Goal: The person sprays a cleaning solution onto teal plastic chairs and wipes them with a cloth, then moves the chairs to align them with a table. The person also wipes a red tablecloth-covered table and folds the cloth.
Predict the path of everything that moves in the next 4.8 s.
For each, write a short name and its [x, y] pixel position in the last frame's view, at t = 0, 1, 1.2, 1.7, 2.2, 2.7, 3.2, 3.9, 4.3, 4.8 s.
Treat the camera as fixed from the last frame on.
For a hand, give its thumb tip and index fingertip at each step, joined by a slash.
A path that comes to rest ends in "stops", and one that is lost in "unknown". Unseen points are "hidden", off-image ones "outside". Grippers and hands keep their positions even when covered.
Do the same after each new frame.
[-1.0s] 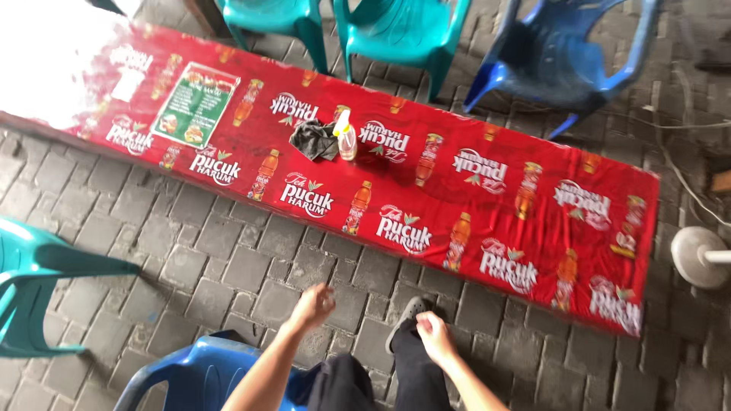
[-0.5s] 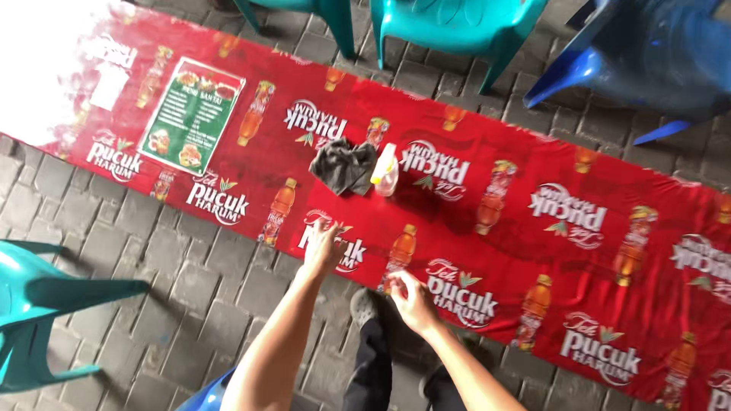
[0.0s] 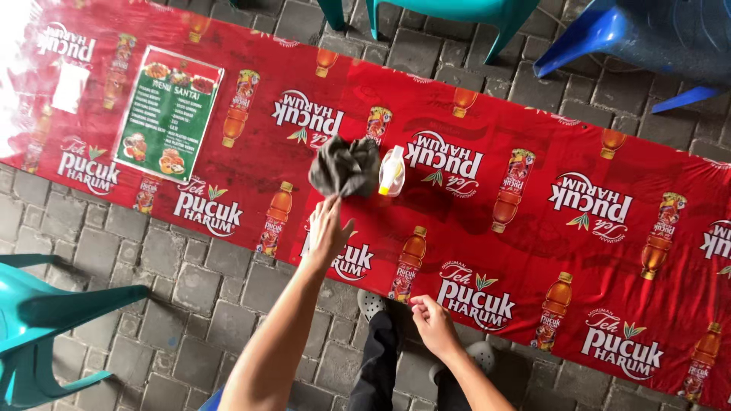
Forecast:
dark gray cloth: [345, 167] [636, 386] [584, 328] [560, 302] [621, 382] [576, 331] [549, 285] [588, 258] [568, 281] [586, 298]
left hand: [355, 215]/[341, 189] [594, 332]/[599, 328] [586, 284]/[594, 282] [565, 290]/[577, 276] [624, 380]/[626, 371] [617, 314]/[611, 301] [547, 244]/[538, 232] [551, 217]/[537, 209] [587, 253]/[595, 246] [596, 280]/[608, 270]
right hand: [408, 302]/[408, 296] [616, 378]/[626, 358] [583, 313]/[590, 299] [576, 296]/[586, 289] [636, 401]/[650, 398] [653, 320]/[659, 316] [641, 253]/[643, 252] [689, 250]/[696, 252] [603, 260]/[597, 250] [622, 283]/[634, 262]

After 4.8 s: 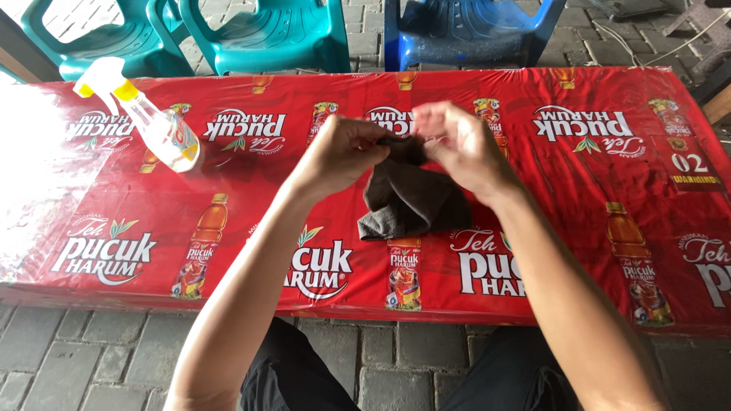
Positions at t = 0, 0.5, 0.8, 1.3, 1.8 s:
dark gray cloth: [411, 194] [388, 157] [402, 108] [415, 173] [406, 206]
left hand: [389, 149]/[400, 137] [336, 90]/[343, 73] [351, 61]/[354, 55] [364, 66]/[371, 61] [353, 221]/[363, 214]
right hand: [420, 145]/[410, 109] [440, 102]/[442, 100] [445, 71]/[448, 73] [454, 56]/[451, 56] [464, 222]/[446, 207]

